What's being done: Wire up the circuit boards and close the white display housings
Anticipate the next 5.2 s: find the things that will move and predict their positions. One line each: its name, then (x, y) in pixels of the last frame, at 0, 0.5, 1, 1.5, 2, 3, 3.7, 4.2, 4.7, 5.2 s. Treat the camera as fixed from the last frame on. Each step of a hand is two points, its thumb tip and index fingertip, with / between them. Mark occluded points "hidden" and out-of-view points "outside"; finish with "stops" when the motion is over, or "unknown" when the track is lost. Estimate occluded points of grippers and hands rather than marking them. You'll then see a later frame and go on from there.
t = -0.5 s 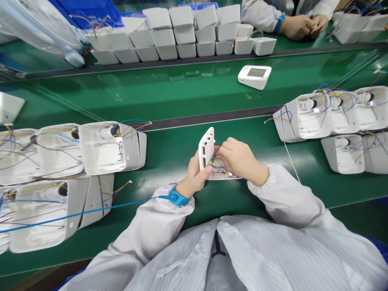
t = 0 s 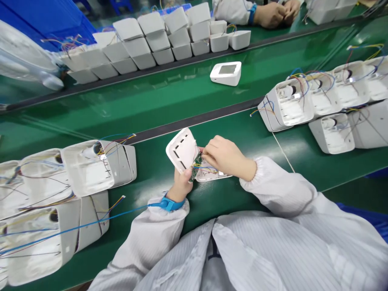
white display cover with circuit board: (182, 150) (196, 154) (198, 153) (189, 152) (197, 153) (194, 152) (195, 152) (205, 156) (216, 163) (216, 164)
white base housing with wires: (210, 169) (210, 169) (210, 169) (210, 169) (210, 169) (216, 163) (215, 165) (220, 167) (217, 169) (217, 171)
left hand: (188, 169)/(198, 149) (202, 175)/(200, 149) (204, 173)/(201, 147) (196, 172)/(198, 151) (204, 174)/(200, 146) (202, 172)/(194, 144) (202, 172)/(195, 143) (216, 176)/(201, 143) (216, 181)/(219, 151) (222, 182)/(213, 148)
right hand: (201, 154)/(206, 156) (204, 153)/(208, 158) (204, 153)/(207, 157) (202, 154)/(205, 157) (204, 154)/(209, 158) (219, 150)/(216, 150) (213, 164)/(211, 166) (213, 153)/(211, 156) (220, 138)/(214, 139) (204, 143)/(201, 142)

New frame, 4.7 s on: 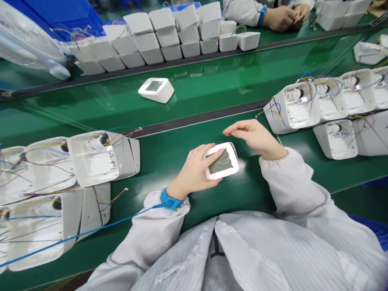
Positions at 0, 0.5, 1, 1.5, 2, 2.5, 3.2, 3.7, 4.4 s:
white display cover with circuit board: (221, 161) (221, 162) (215, 162) (215, 160) (219, 162) (214, 155) (208, 151) (207, 157) (196, 83)
white base housing with wires: (222, 167) (221, 169) (210, 152) (210, 152) (213, 154) (208, 143) (204, 145) (204, 153) (201, 91)
left hand: (220, 179)/(225, 150) (226, 180)/(219, 146) (212, 163)/(207, 143) (209, 160)/(204, 163) (212, 161)/(208, 165) (202, 151)/(202, 159) (208, 163)/(186, 132) (214, 162)/(197, 145) (213, 158)/(213, 151)
right hand: (227, 136)/(221, 137) (211, 140)/(207, 139) (217, 142)/(212, 138) (218, 145)/(213, 134) (219, 142)/(216, 142) (217, 141)/(215, 132) (210, 156)/(209, 141) (208, 158)/(203, 146) (220, 126)/(217, 122)

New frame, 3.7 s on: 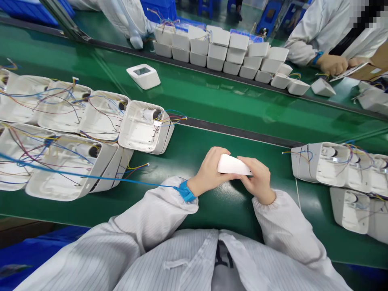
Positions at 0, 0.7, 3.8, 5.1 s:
white display cover with circuit board: (233, 170) (176, 59) stops
white base housing with wires: (233, 164) (178, 71) stops
left hand: (241, 178)/(231, 155) (236, 172)/(238, 166) (262, 190)/(264, 193) (252, 202)/(248, 200)
right hand: (236, 171)/(235, 158) (252, 146)/(249, 141) (261, 232)/(258, 240) (237, 155)/(237, 159)

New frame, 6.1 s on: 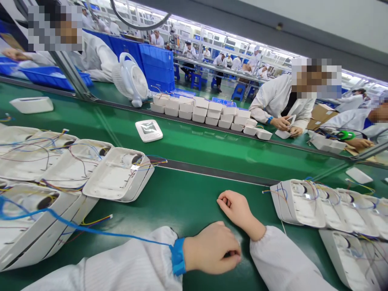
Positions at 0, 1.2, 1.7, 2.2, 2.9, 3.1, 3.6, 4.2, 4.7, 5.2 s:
left hand: (239, 261)/(237, 260) (237, 263)/(236, 262) (237, 264)/(235, 261) (238, 263)/(235, 261) (237, 258)/(236, 259) (236, 253)/(237, 255) (236, 250)/(239, 253) (233, 256)/(237, 255) stops
right hand: (220, 200)/(220, 202) (220, 202)/(219, 203) (219, 202)/(219, 203) (219, 202)/(218, 202) (221, 199)/(220, 202) (225, 192)/(224, 196) (226, 190)/(225, 193) (219, 200)/(219, 200) stops

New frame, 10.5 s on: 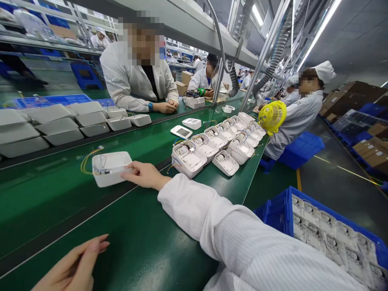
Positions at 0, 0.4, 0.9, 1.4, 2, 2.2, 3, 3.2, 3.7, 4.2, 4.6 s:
white base housing with wires: (112, 168) (124, 228) (107, 250) (103, 257) (116, 246) (126, 250) (122, 283) stops
white display cover with circuit board: (181, 132) (181, 132) (181, 132) (181, 132) (136, 145) (103, 170) hidden outside outside outside outside
right hand: (120, 177)/(125, 171) (128, 203)/(131, 196) (125, 199)/(126, 206) (136, 160)/(142, 154) (145, 152)/(148, 143) (142, 160)/(137, 151) (155, 235)/(146, 238) (136, 262)/(131, 263) (97, 286)/(104, 278) (107, 273)/(115, 272) (106, 268)/(112, 272)

